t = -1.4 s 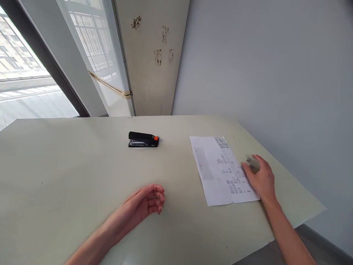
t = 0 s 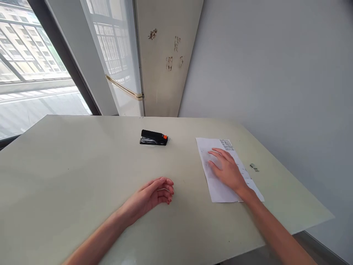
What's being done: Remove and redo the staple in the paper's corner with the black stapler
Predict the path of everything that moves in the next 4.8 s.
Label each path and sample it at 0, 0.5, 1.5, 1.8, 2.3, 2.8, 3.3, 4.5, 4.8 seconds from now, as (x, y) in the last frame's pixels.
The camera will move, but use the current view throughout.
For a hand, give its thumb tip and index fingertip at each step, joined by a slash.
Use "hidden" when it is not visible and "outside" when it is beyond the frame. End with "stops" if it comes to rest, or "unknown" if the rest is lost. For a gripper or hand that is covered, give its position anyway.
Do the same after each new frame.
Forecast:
black stapler with orange button: (153, 138) (153, 138) (153, 138) (154, 140) (154, 141) (160, 141) (192, 161) (190, 165) (189, 165)
printed white paper sheets: (226, 170) (185, 195) (146, 197) (145, 192) stops
left hand: (165, 177)/(173, 186) (170, 201)/(172, 207) (162, 192)/(149, 200) (160, 191)/(149, 199) (160, 189)/(150, 198) (160, 190)/(150, 199) (162, 184)/(156, 186) (180, 173)/(177, 161) (180, 172)/(177, 165)
right hand: (211, 161)/(209, 153) (160, 174)/(155, 166) (170, 153)/(170, 151) (160, 144)/(163, 135) (159, 145)/(161, 139) (167, 144)/(170, 140) (202, 162)/(200, 156) (203, 156)/(200, 159) (200, 160)/(197, 158)

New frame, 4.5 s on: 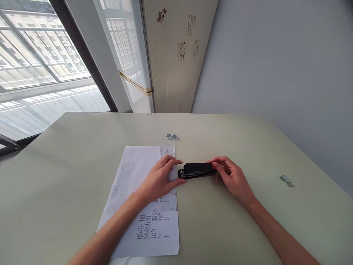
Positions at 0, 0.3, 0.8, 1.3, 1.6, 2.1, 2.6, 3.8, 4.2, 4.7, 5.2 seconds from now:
black stapler with orange button: (198, 170) (198, 171) (213, 176) (220, 176) (221, 175) (220, 174) (217, 173) (215, 173) (211, 187) (208, 190) (209, 190)
silver staple strip: hidden hidden hidden hidden (171, 134) (180, 146) (186, 173) (187, 177) (191, 196) hidden hidden
left hand: (185, 180)/(182, 165) (185, 179)/(183, 170) (183, 181)/(180, 179) (174, 146)/(172, 143) (171, 134)/(170, 132) (181, 143)/(181, 148) (185, 175)/(189, 169) (183, 180)/(186, 175) (196, 200)/(192, 196) (193, 200)/(189, 189) (182, 174)/(178, 163)
right hand: (214, 163)/(211, 165) (211, 167)/(207, 163) (216, 178)/(217, 172) (222, 180)/(223, 172) (222, 180)/(222, 170) (222, 179)/(221, 170) (220, 178)/(221, 171) (219, 179)/(220, 171) (217, 189)/(214, 180) (213, 195)/(214, 186) (215, 192)/(213, 183)

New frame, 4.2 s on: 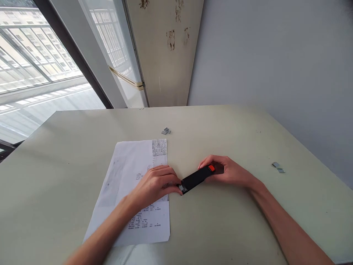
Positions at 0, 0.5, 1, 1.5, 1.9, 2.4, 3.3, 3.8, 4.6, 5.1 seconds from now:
black stapler with orange button: (197, 177) (195, 180) (196, 179) (196, 174) (199, 172) (196, 174) (184, 177) stops
printed white paper sheets: (135, 189) (135, 189) (135, 189) (141, 197) (158, 216) (169, 225) (175, 228) stops
left hand: (185, 191)/(182, 188) (182, 192)/(179, 181) (170, 167)/(167, 156) (148, 143)/(142, 146) (160, 155)/(158, 155) (170, 194)/(173, 184) (178, 220)/(182, 196) (180, 221)/(182, 197) unknown
right hand: (206, 180)/(203, 171) (201, 185)/(202, 177) (203, 182)/(202, 174) (202, 178)/(202, 169) (201, 178)/(201, 168) (202, 170)/(201, 162) (177, 165)/(171, 161) stops

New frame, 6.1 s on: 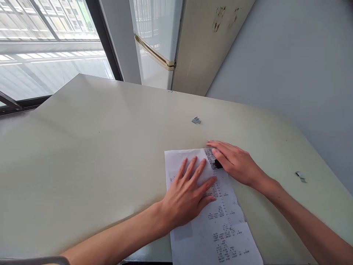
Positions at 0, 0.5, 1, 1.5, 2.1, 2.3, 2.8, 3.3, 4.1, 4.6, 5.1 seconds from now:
black stapler with orange button: (218, 163) (217, 164) (214, 166) (221, 161) (229, 153) (231, 153) (232, 151) (246, 142) (265, 140) (252, 141) (203, 153)
printed white paper sheets: (206, 206) (207, 206) (207, 205) (202, 203) (160, 190) (158, 187) (162, 177) (187, 178) (270, 175) (266, 175) (266, 175)
left hand: (214, 199)/(216, 179) (216, 199)/(216, 179) (216, 199)/(217, 178) (211, 196)/(215, 177) (172, 177)/(181, 157) (168, 171)/(173, 147) (164, 158)/(168, 139) (175, 186)/(185, 154) (262, 175)/(258, 153) (223, 158)/(225, 150) (195, 157)/(192, 152)
right hand: (215, 150)/(205, 147) (214, 151)/(205, 147) (212, 154)/(203, 146) (222, 150)/(209, 145) (232, 157)/(230, 150) (234, 157)/(232, 149) (234, 155)/(232, 148) (254, 145)/(248, 139) (270, 145)/(268, 138) (255, 147)/(252, 140) (205, 158)/(203, 150)

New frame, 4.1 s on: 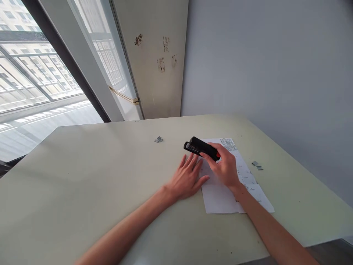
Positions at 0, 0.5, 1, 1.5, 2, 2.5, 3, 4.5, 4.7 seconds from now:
black stapler with orange button: (201, 149) (192, 153) (155, 173) (155, 172) (155, 174) (156, 174) (156, 175) (142, 184) (155, 170)
printed white paper sheets: (231, 177) (223, 177) stops
silver staple strip: hidden hidden hidden hidden hidden hidden (136, 181) (114, 175) (115, 176)
left hand: (210, 180)/(208, 160) (172, 174)/(175, 165) (148, 179)/(149, 175) (148, 177)/(145, 177) (147, 182)/(144, 177) (121, 161)/(125, 161) (117, 159)/(121, 160) (117, 164)/(119, 167) (122, 166)/(128, 160)
right hand: (204, 152)/(205, 146) (193, 157)/(194, 151) (156, 177)/(155, 171) (160, 168)/(158, 167) (167, 161)/(162, 163) (167, 162)/(163, 164) (167, 163)/(164, 165) (140, 180)/(144, 185) (151, 170)/(159, 165)

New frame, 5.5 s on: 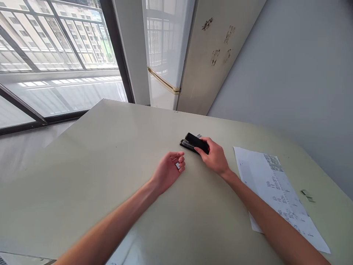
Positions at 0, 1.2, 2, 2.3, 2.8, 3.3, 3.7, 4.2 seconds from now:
black stapler with orange button: (195, 144) (192, 137) stops
silver staple strip: (178, 166) (308, 187) (323, 206) stops
left hand: (179, 154)/(184, 156) (188, 154)/(195, 156) (190, 148)/(196, 148) (183, 151)/(187, 153) (187, 161)/(185, 163) (187, 161)/(185, 163) (188, 155)/(184, 156) (188, 151)/(183, 153)
right hand: (196, 147)/(198, 142) (314, 184)/(314, 185) (296, 211)/(291, 202) (288, 217)/(281, 207) stops

